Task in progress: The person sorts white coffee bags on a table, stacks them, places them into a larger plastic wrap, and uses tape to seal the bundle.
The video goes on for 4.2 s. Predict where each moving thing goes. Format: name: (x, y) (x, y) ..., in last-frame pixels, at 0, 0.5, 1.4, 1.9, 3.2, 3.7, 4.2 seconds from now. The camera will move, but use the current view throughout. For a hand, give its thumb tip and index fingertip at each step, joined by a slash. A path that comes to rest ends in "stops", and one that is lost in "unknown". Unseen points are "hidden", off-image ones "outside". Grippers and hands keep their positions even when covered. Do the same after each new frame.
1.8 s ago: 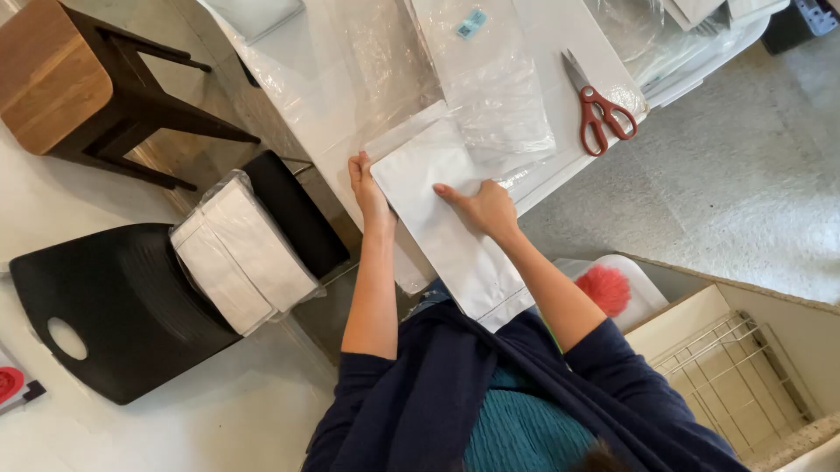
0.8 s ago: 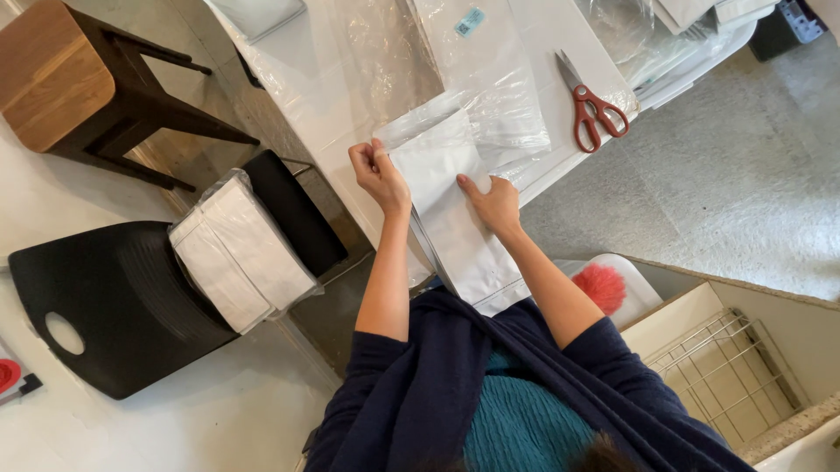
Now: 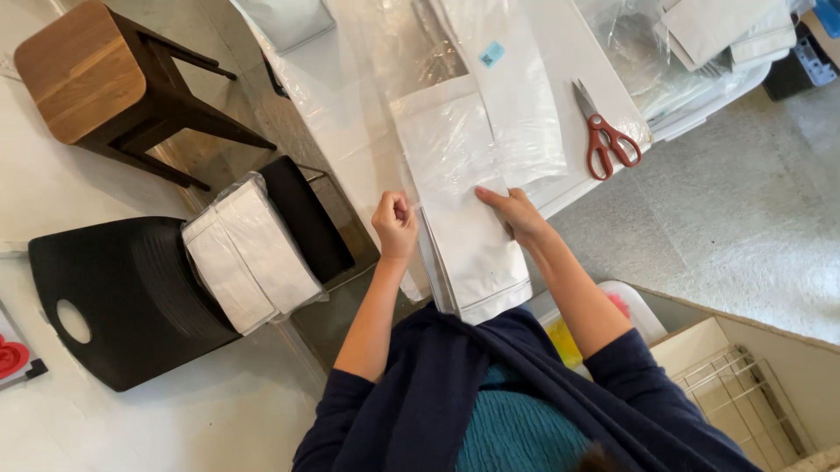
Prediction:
stack of white coffee bags: (461, 199) (436, 184) (429, 187) (434, 186) (453, 154) (434, 137) (427, 139)
clear plastic bag with blue label, holding coffee bags: (472, 85) (458, 82) (451, 90) (456, 89) (468, 83) (471, 64) (467, 64)
left hand: (402, 200)/(402, 213) (383, 205)/(386, 187) (492, 227)/(494, 212) (449, 161)/(430, 128) (452, 27)/(453, 3) (443, 175)/(450, 152) (375, 169)/(375, 159)
right hand: (478, 189)/(487, 203) (445, 171)/(454, 168) (464, 239)/(467, 242) (456, 234)/(460, 235) (464, 229)/(477, 233) (459, 220)/(459, 213) (451, 183)/(448, 194)

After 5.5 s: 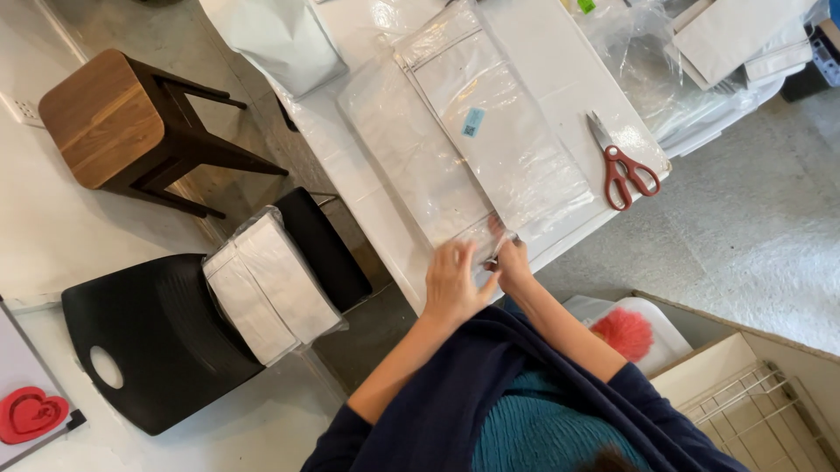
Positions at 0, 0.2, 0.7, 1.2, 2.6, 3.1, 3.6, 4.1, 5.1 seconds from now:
stack of white coffee bags: (417, 164) (418, 166) (437, 172) (420, 175) (424, 175) (420, 177) (412, 165) stops
stack of white coffee bags: (738, 33) (738, 33) (738, 33) (738, 33) (738, 33) (738, 33) (738, 33) (745, 13) (748, 10)
left hand: (498, 272)/(477, 244) (473, 239)/(480, 233) (512, 239)/(521, 236) (510, 245)/(523, 234) (408, 131)/(404, 102) (401, 134)/(398, 107) (600, 71)/(590, 39) (723, 32)/(696, 4) (732, 20)/(703, 26)
right hand: (490, 219)/(488, 235) (492, 230)/(488, 238) (516, 231)/(521, 252) (425, 219)/(418, 164) (418, 150)/(410, 117) (440, 180)/(430, 154) (673, 167)/(641, 146) (740, 64)/(772, 47) (762, 59)/(749, 33)

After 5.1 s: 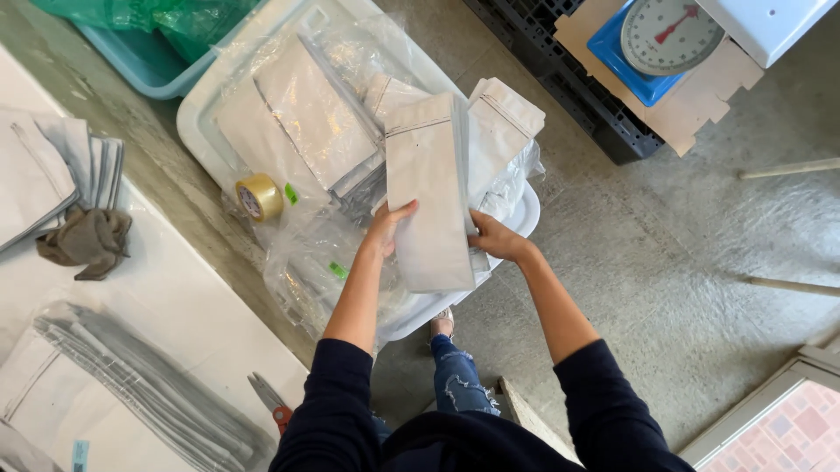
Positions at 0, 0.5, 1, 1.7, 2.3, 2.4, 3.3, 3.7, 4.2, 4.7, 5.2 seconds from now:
stack of white coffee bags: (430, 193) (410, 290) outside outside outside outside outside outside outside outside outside
clear plastic bag with blue label, holding coffee bags: (112, 406) (112, 406) (112, 406) (121, 404) (86, 439) (91, 434) (109, 427) (80, 459) (80, 448) outside outside
left hand: (422, 200)/(412, 194) (381, 282)/(391, 266) outside (157, 461)/(165, 460) outside outside outside outside outside outside outside
right hand: (455, 243)/(445, 209) (410, 319)/(405, 293) outside outside outside outside outside outside outside outside outside

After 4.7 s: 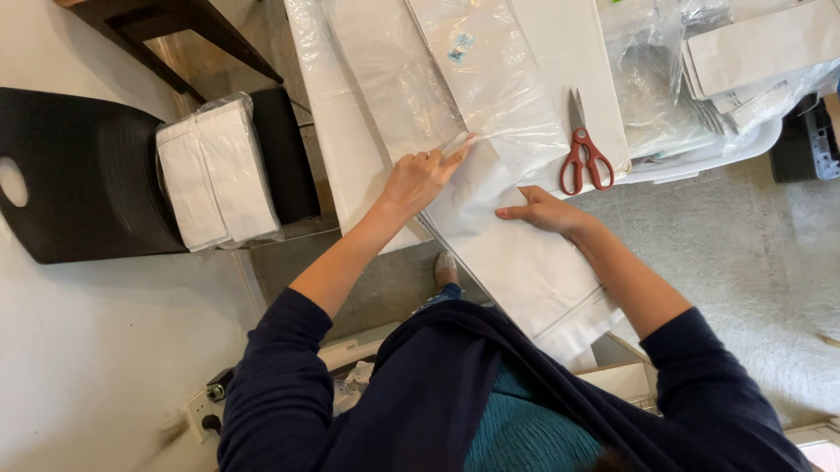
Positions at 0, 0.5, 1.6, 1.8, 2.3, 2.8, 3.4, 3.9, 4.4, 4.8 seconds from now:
stack of white coffee bags: (514, 249) (527, 236) (490, 226) (488, 226) (494, 232) (493, 231) (472, 220) (445, 184) (432, 157) (419, 121)
left hand: (438, 162)/(470, 144) (412, 170)/(448, 152) (419, 197)/(429, 196) (423, 191)/(431, 187) (416, 153)/(419, 153) (415, 158)/(425, 143) (442, 167)/(454, 147) (443, 175)/(456, 156) (436, 184)/(452, 165) (440, 181)/(459, 162)
right hand: (492, 216)/(496, 213) (511, 201)/(512, 199) (485, 200)/(492, 199) (482, 199)/(490, 199) (486, 202)/(493, 204) (486, 205)/(492, 203) (460, 183)/(468, 190) (446, 152)/(451, 167) (451, 183)/(456, 182) (469, 208)/(476, 200)

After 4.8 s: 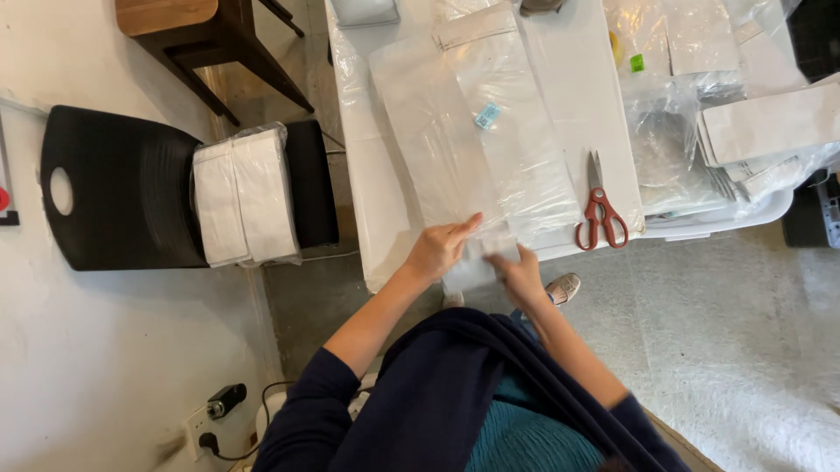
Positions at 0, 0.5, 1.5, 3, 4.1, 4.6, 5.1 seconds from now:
stack of white coffee bags: (446, 170) (437, 152) (430, 152) stops
clear plastic bag with blue label, holding coffee bags: (480, 128) (473, 134) (476, 138) (474, 135) (467, 143) (466, 153) (465, 144)
left hand: (463, 230)/(484, 216) (476, 247)/(491, 234) (480, 252)/(496, 237) (439, 174)/(411, 155) (431, 178)/(401, 156) (425, 188)/(395, 171) (421, 180)/(390, 164)
right hand: (487, 256)/(494, 248) (466, 249)/(469, 252) (426, 155)/(420, 154) (416, 165)/(419, 160) outside outside (428, 15)/outside

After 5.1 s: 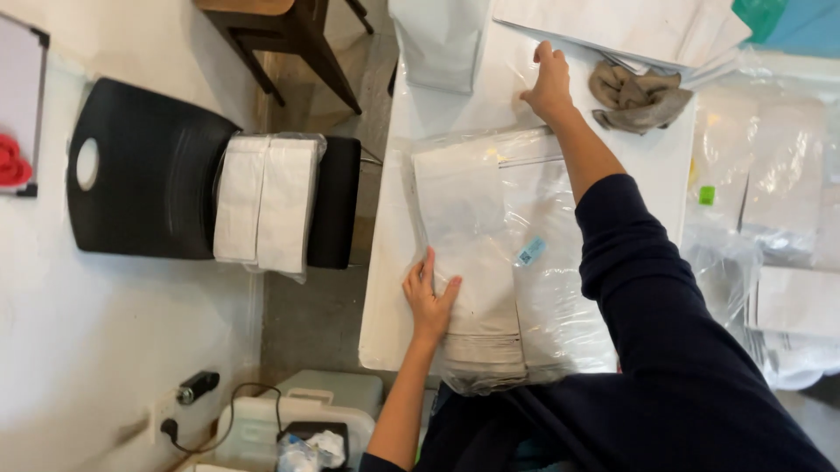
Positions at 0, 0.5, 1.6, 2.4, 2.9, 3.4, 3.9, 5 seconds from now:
stack of white coffee bags: (798, 302) (798, 302) (798, 302) (798, 302) (798, 302) (816, 288) outside (771, 340)
clear plastic bag with blue label, holding coffee bags: (514, 256) (510, 260) (516, 265) (518, 263) (534, 252) stops
left hand: (457, 280)/(429, 250) (455, 282)/(428, 252) (459, 285)/(432, 255) (461, 285)/(433, 256) (614, 310)/(611, 271) (832, 390)/(820, 389) (830, 335)/(828, 327) (764, 366)/(733, 323)
right hand: (516, 97)/(537, 64) (516, 121)/(545, 71) (524, 109)/(553, 84) (525, 96)/(532, 85) (748, 253)/(754, 252) (818, 285)/(820, 330) outside outside

